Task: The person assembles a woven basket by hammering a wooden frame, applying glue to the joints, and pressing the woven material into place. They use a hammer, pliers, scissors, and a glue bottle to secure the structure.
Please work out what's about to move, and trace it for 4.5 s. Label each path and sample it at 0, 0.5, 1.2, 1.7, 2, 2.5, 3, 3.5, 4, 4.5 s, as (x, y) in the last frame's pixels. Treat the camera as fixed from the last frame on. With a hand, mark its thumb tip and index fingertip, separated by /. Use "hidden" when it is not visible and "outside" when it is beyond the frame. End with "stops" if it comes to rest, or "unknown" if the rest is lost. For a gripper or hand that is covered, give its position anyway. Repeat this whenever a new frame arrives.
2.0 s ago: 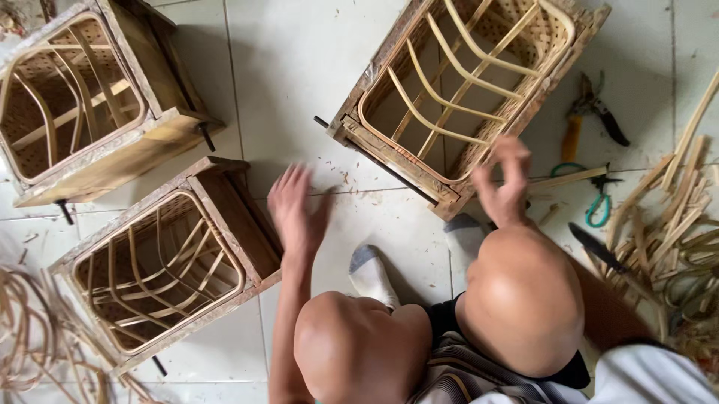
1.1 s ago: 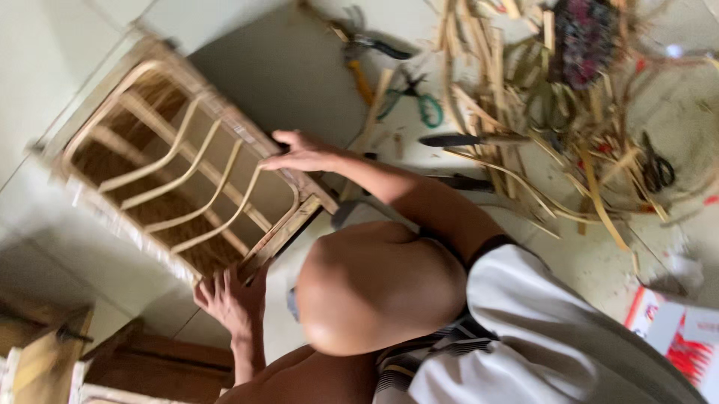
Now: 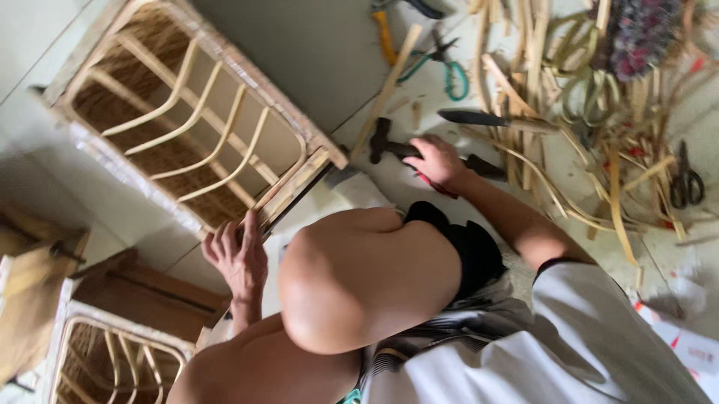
woven basket in wooden frame: (191, 118) (191, 137) (197, 140) (211, 138) (211, 132) (210, 130) (215, 130) (217, 128) (216, 128) (209, 127)
dark-handled hammer: (418, 153) (242, 144) (160, 117) (154, 88) (138, 61) (115, 4) (92, 7) (17, 83) (11, 130) (0, 223)
red-handled pliers: (433, 182) (412, 168) stops
left hand: (254, 229)/(251, 211) (277, 236)/(271, 213) (282, 234)/(270, 212) (239, 231)/(221, 221) (241, 230)/(223, 220) (240, 233)/(223, 221) (244, 233)/(229, 222) (245, 224)/(233, 218) (245, 221)/(229, 212) (253, 227)/(229, 216)
right hand: (407, 161)/(414, 146) (417, 164)/(426, 165) (340, 123)/(331, 103) (293, 83)/(285, 62) (271, 56)/(269, 44) (186, 3)/outside (169, 7)/(175, 0) (116, 75)/(128, 71) (101, 110)/(112, 104) (186, 173)/(162, 155)

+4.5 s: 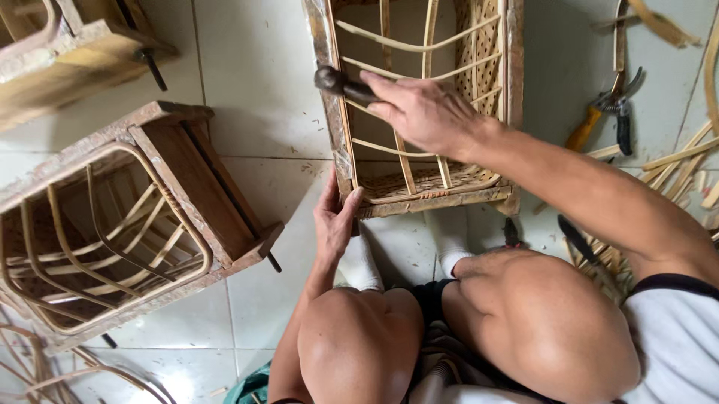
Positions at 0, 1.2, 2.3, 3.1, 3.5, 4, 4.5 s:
woven basket in wooden frame: (418, 84) (419, 90) (407, 96) (397, 92) (389, 86) (388, 89) (394, 84)
dark-handled hammer: (357, 92) (378, 211) (436, 210) (526, 193) (542, 193) (532, 168) (539, 100)
left hand: (359, 191)/(337, 161) (369, 215)/(358, 197) (364, 213)/(343, 183) (360, 214)/(344, 185) (358, 221)/(336, 188) (336, 189)/(328, 169) (342, 187)/(327, 163)
right hand: (374, 110)/(366, 74) (393, 221)/(374, 192) (449, 221)/(433, 195) (524, 215)/(536, 185) (537, 211)/(548, 184) (533, 185)/(539, 158) (538, 118)/(540, 98)

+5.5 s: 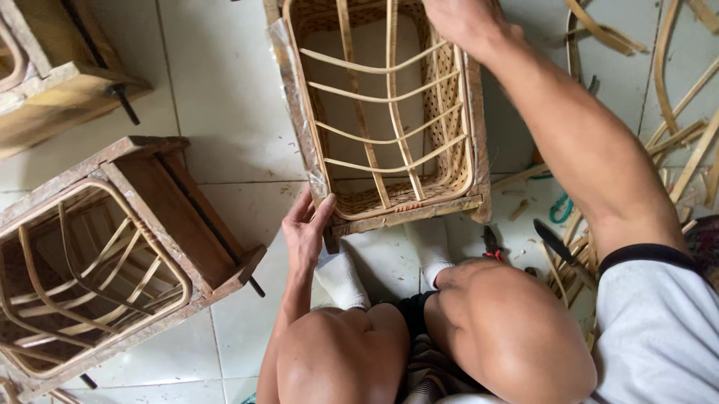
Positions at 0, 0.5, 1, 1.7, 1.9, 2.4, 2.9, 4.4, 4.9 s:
woven basket in wooden frame: (380, 101) (390, 101) (375, 96) (373, 93) (376, 93) (391, 97) (374, 106) (433, 150) (433, 150)
dark-handled hammer: (387, 137) (323, 150) (492, 213) (527, 243) (496, 139) (314, 3) (538, 142) (531, 312) (534, 316)
left hand: (330, 201)/(319, 180) (328, 224)/(320, 199) (350, 231)/(353, 210) (359, 222)/(365, 202) (364, 222)/(362, 196) (369, 232)/(369, 206) (359, 235)/(370, 217) unknown

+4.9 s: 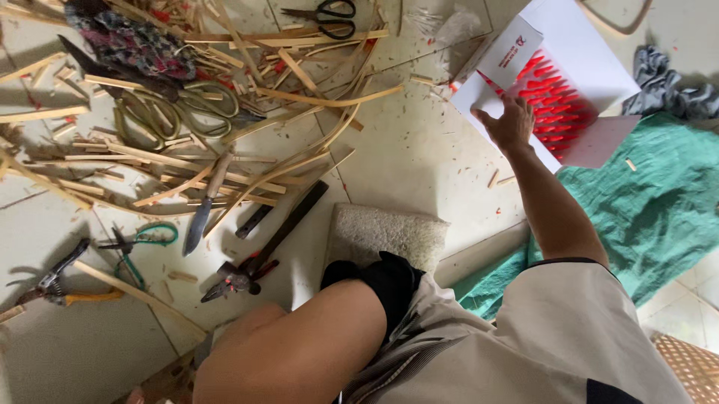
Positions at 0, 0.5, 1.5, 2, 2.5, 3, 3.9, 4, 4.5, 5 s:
white cardboard box of glue bottles: (548, 95) (510, 122) (467, 130) stops
small glue bottle with red tip: hidden (508, 118) (352, 144) (242, 279) (200, 296) (166, 328) (161, 365) (159, 352) (131, 347) (96, 377)
black scissors: (326, 17) (326, 17) (326, 17) (326, 17) (326, 17) (326, 17) (332, 38) (341, 40) (185, 283) (99, 377)
right hand: (467, 109)/(500, 89) (490, 105)/(502, 99) (385, 138)/(373, 131) (246, 274)/(239, 276) outside (300, 64)/(304, 37) (338, 56)/(349, 37) (340, 48)/(350, 37) (204, 290)/(202, 261) (162, 363)/(131, 320)

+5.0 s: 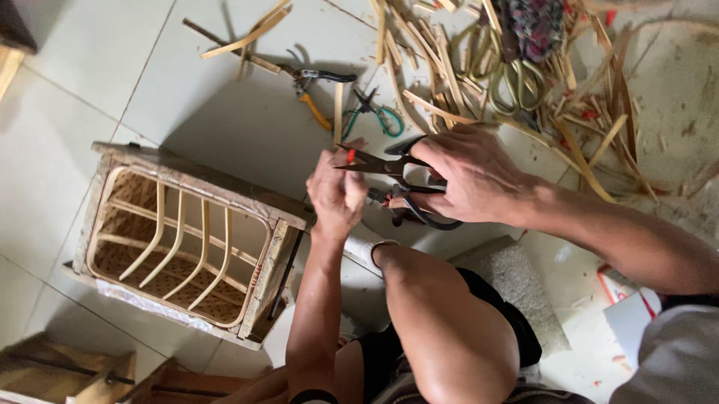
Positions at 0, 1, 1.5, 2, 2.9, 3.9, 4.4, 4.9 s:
small glue bottle with red tip: (351, 168) (328, 175) (298, 184) (312, 193) (342, 218) (307, 227) (236, 205) (193, 216)
black scissors: (402, 177) (370, 167) (504, 149) (555, 186) stops
thin clear glue nozzle: hidden hidden hidden hidden hidden (277, 226) (192, 196) (158, 203)
left hand: (355, 163)/(357, 150) (335, 169)/(335, 166) (304, 171)/(305, 178) (322, 182)/(313, 183) (323, 212)/(344, 190) (267, 233)/(309, 207) (202, 214)/(221, 175) (137, 210)/(151, 186)
right hand: (399, 208)/(421, 164) (386, 172)/(409, 146) (481, 163)/(504, 141) (595, 199)/(607, 188) (647, 200)/(648, 194) (283, 216)/(275, 210) (254, 198)/(225, 170) (227, 233)/(215, 216)

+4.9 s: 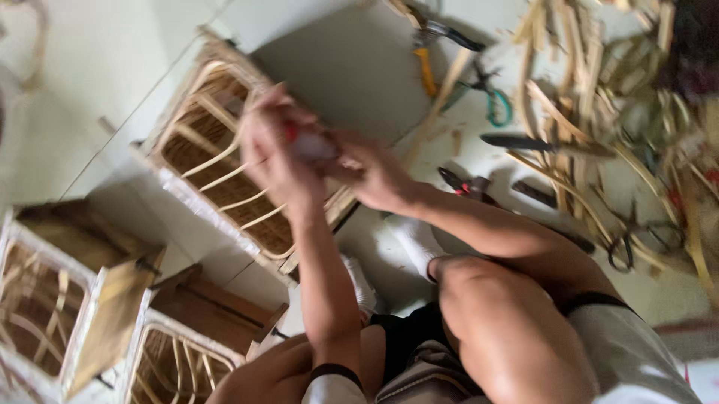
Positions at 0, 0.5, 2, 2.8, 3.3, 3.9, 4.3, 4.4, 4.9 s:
woven basket in wooden frame: (236, 163) (248, 158) (222, 181) stops
small glue bottle with red tip: (309, 143) (312, 146) (303, 197) (310, 195) (310, 198) (306, 200) (305, 201) (307, 201) (299, 192)
green-handled scissors: (489, 93) (489, 93) (291, 187) (295, 190) (293, 195) (287, 198) (284, 199) (284, 199) (274, 194)
thin clear glue nozzle: (278, 116) (240, 110) (256, 155) (258, 155) (256, 160) (252, 166) (250, 168) (251, 167) hidden
left hand: (262, 116)/(279, 95) (266, 133)/(279, 105) (283, 182)/(258, 158) (290, 183)/(261, 159) (291, 187)/(262, 161) (286, 191)/(260, 166) (285, 192)/(259, 167) (287, 191)/(260, 166) (279, 183)/(256, 158)
right hand: (321, 170)/(316, 148) (370, 160)/(349, 140) (321, 190)/(314, 154) (325, 196)/(321, 164) (322, 201)/(321, 171) (314, 205)/(312, 173) (311, 206)/(308, 173) (312, 205)/(308, 172) (302, 195)/(307, 169)

